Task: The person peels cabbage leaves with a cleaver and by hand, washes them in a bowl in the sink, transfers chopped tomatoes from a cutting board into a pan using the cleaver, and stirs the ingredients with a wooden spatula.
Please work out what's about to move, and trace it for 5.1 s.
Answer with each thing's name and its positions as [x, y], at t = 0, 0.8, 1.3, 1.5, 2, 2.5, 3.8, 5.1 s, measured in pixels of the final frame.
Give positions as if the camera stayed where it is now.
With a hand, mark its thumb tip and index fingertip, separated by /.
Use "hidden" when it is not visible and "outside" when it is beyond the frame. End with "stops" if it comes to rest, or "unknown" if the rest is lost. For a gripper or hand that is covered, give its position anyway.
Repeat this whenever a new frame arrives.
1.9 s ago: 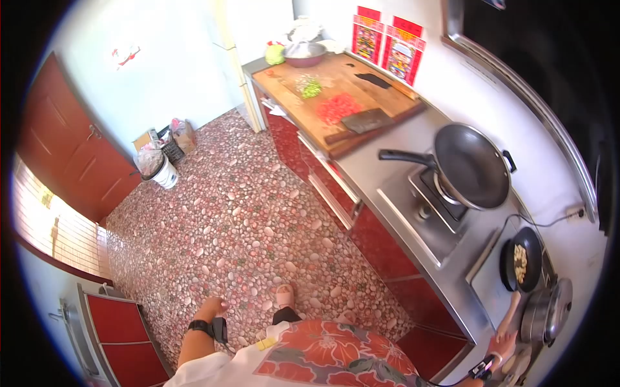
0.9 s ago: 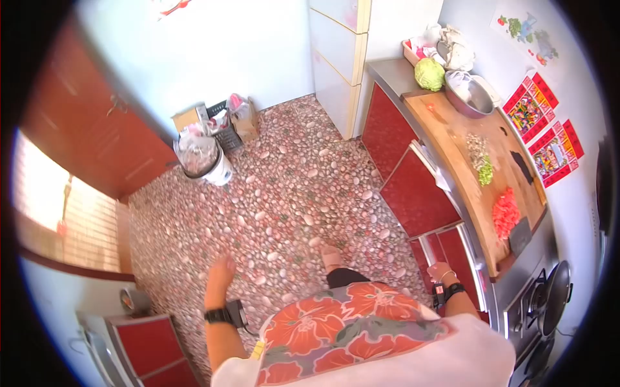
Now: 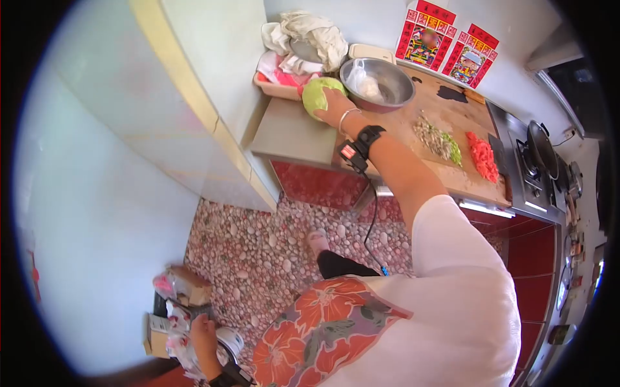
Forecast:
green cabbage head: [322, 97] [293, 145] [299, 139] [300, 141] [310, 145] [309, 147] [299, 122] [306, 127]
cleaver with wooden handle: [499, 157] [499, 157] [499, 157] [499, 157] [499, 157] [499, 157] [499, 157] [415, 116]
left hand: [211, 323]/[205, 316] [274, 131]/[277, 132] [277, 136]/[277, 116] [276, 130]/[278, 118] [285, 117]/[291, 114] [292, 103]/[295, 95] [315, 109]/[306, 91] [318, 118]/[297, 94]
right hand: [318, 113]/[326, 89] [300, 117]/[303, 121] [295, 129]/[309, 112] [302, 133]/[312, 117] [299, 133]/[313, 107] [291, 123]/[301, 111] [454, 144]/[462, 137] [429, 154]/[427, 144]

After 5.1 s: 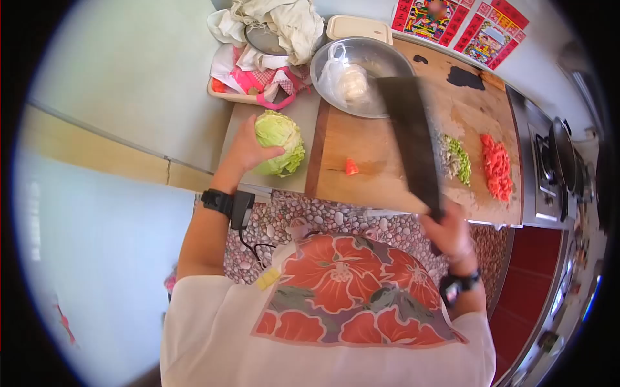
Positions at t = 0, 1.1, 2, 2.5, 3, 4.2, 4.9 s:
green cabbage head: [276, 143] [264, 140] [248, 147] [237, 155] [223, 161] [224, 160] [229, 152]
cleaver with wooden handle: [414, 145] [273, 126] [279, 120] [264, 128] [284, 127] [258, 117] [258, 117]
green outer cabbage leaf: hidden hidden hidden hidden hidden [266, 118] [231, 125]
left hand: [280, 150]/[252, 116] [261, 155]/[250, 118] [241, 170]/[229, 134] [226, 152]/[216, 139] [206, 157]/[215, 149] [221, 171]/[208, 144] [216, 168]/[209, 146]
right hand: [421, 217]/[423, 200] [288, 171]/[291, 167] [284, 160]/[291, 157] [269, 170]/[277, 170] [278, 150]/[286, 152] [269, 105]/[271, 104] [227, 161]/[249, 127]

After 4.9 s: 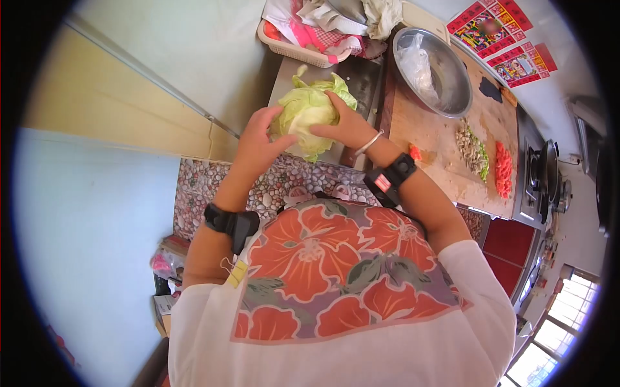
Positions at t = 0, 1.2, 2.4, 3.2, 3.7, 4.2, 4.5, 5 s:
green cabbage head: [308, 120] [315, 124] [329, 125] [329, 123] [326, 135] [336, 125] stops
ragged green cabbage leaf: hidden hidden hidden hidden [290, 118] [287, 110] [285, 105] [285, 105]
left hand: [289, 138]/[279, 108] [290, 122]/[292, 113] [305, 139]/[299, 118] [318, 130]/[299, 101] [290, 123]/[289, 104] [314, 104]/[297, 67] [338, 142]/[315, 100] [330, 146]/[309, 103]
right hand: [312, 132]/[327, 94] [323, 138]/[340, 95] [354, 95]/[346, 91] [363, 111]/[362, 105] [330, 154]/[337, 109] [351, 124]/[351, 97] [349, 122]/[347, 102] [350, 103]/[349, 93]

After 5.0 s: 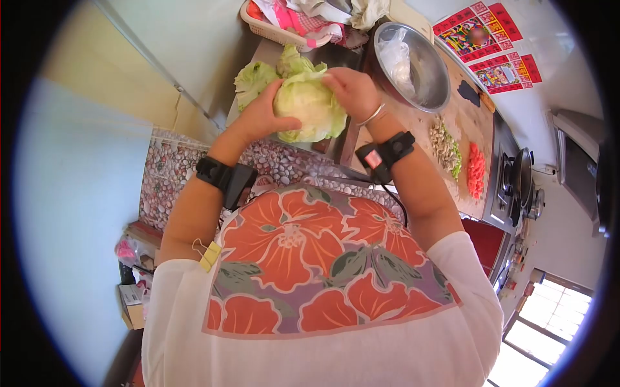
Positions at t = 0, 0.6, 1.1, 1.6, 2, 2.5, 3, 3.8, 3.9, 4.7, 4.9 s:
green cabbage head: [307, 108] [296, 115] [266, 117] [256, 101] [254, 97] [269, 107] [278, 109] [275, 101] [274, 102] [290, 96] [291, 96]
cleaver with wooden handle: [344, 60] [344, 60] [344, 60] [344, 60] hidden hidden hidden hidden hidden [338, 53] [325, 59]
large green cabbage leaf: hidden [321, 90] [317, 77] [326, 69] stops
left hand: [299, 126]/[282, 82] [302, 138]/[299, 91] [260, 135]/[240, 98] [240, 103]/[226, 93] [219, 78]/[240, 78] [254, 100]/[256, 107] [279, 107]/[245, 96] [260, 91]/[255, 92] [259, 94]/[254, 94] [284, 86]/[266, 88] [287, 86]/[270, 89]
right hand: [324, 83]/[324, 74] [323, 71]/[319, 73] [333, 60]/[329, 62] [305, 67]/[324, 33] [271, 101]/[278, 72] [280, 85]/[288, 77] [295, 115]/[298, 88] [320, 123]/[335, 120] [319, 122]/[336, 120] [374, 152]/[385, 128] [366, 155]/[374, 129]

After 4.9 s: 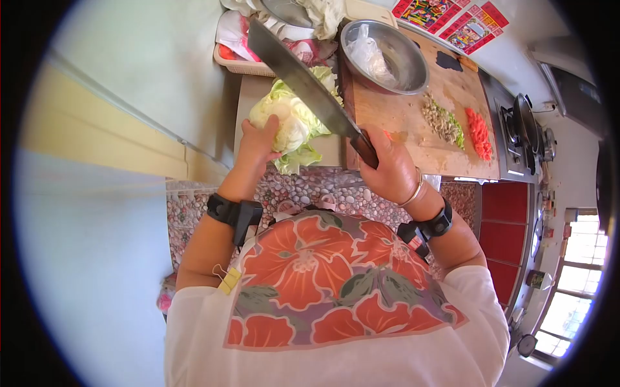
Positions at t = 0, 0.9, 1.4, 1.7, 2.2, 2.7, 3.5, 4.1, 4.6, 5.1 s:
green cabbage head: [283, 121] [269, 137] [270, 137] [277, 134] [271, 134] [244, 152] [228, 149] [235, 149] [268, 154] [264, 142]
cleaver with wooden handle: [300, 80] [287, 55] [277, 50] stops
pale cupped cabbage leaf: hidden hidden hidden hidden [303, 124] [313, 120] [364, 124] [378, 114] stops
pale green cabbage leaves: hidden hidden hidden hidden hidden hidden hidden hidden [301, 102] [323, 87]
left hand: [276, 114]/[263, 120] [250, 133]/[250, 130] [262, 123]/[251, 127] [278, 124]/[252, 125] [277, 134]/[240, 109] [248, 157]/[222, 139] [226, 153]/[220, 140] [215, 157]/[224, 144] [240, 145]/[268, 133] [234, 132]/[261, 114]
right hand: [362, 153]/[361, 128] [340, 93]/[321, 71] [295, 104]/[294, 76] [293, 121]/[294, 100] [305, 119]/[300, 106] [328, 110]/[322, 102] [378, 109]/[382, 95] [273, 160]/[265, 131] [318, 97]/[315, 98] [312, 112]/[293, 118]

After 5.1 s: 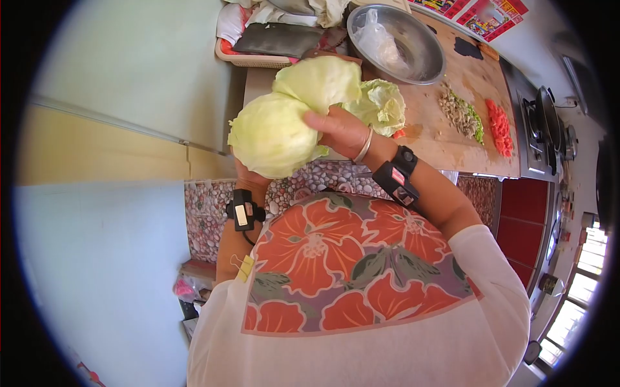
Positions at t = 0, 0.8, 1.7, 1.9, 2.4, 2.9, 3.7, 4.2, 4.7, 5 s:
green cabbage head: [272, 135] [285, 120] [274, 109] [281, 101] [279, 104] [276, 99] [276, 99] hidden hidden hidden
cleaver with wooden handle: [281, 41] [281, 41] [281, 41] [281, 41] [281, 41] [281, 41] [327, 18] [478, 358] outside outside
pale green cabbage leaves: [320, 82] [322, 79] [378, 81] [379, 89] [384, 110] [324, 137] [271, 156] [456, 316] [499, 343] [485, 369]
left hand: [234, 130]/[261, 111] [289, 128]/[253, 107] [288, 91]/[263, 74] [306, 77]/[288, 60] [303, 84]/[281, 61] [316, 124]/[297, 94] [317, 123]/[316, 101] [482, 319]/[487, 308] [491, 351]/[491, 347] [491, 368]/[488, 368]
right hand: [306, 110]/[291, 115] [312, 90]/[322, 103] [383, 94]/[383, 96] [392, 103]/[397, 103] [399, 98]/[401, 79] [357, 91]/[345, 71] [435, 142]/[450, 98] [442, 384]/[449, 377] outside outside

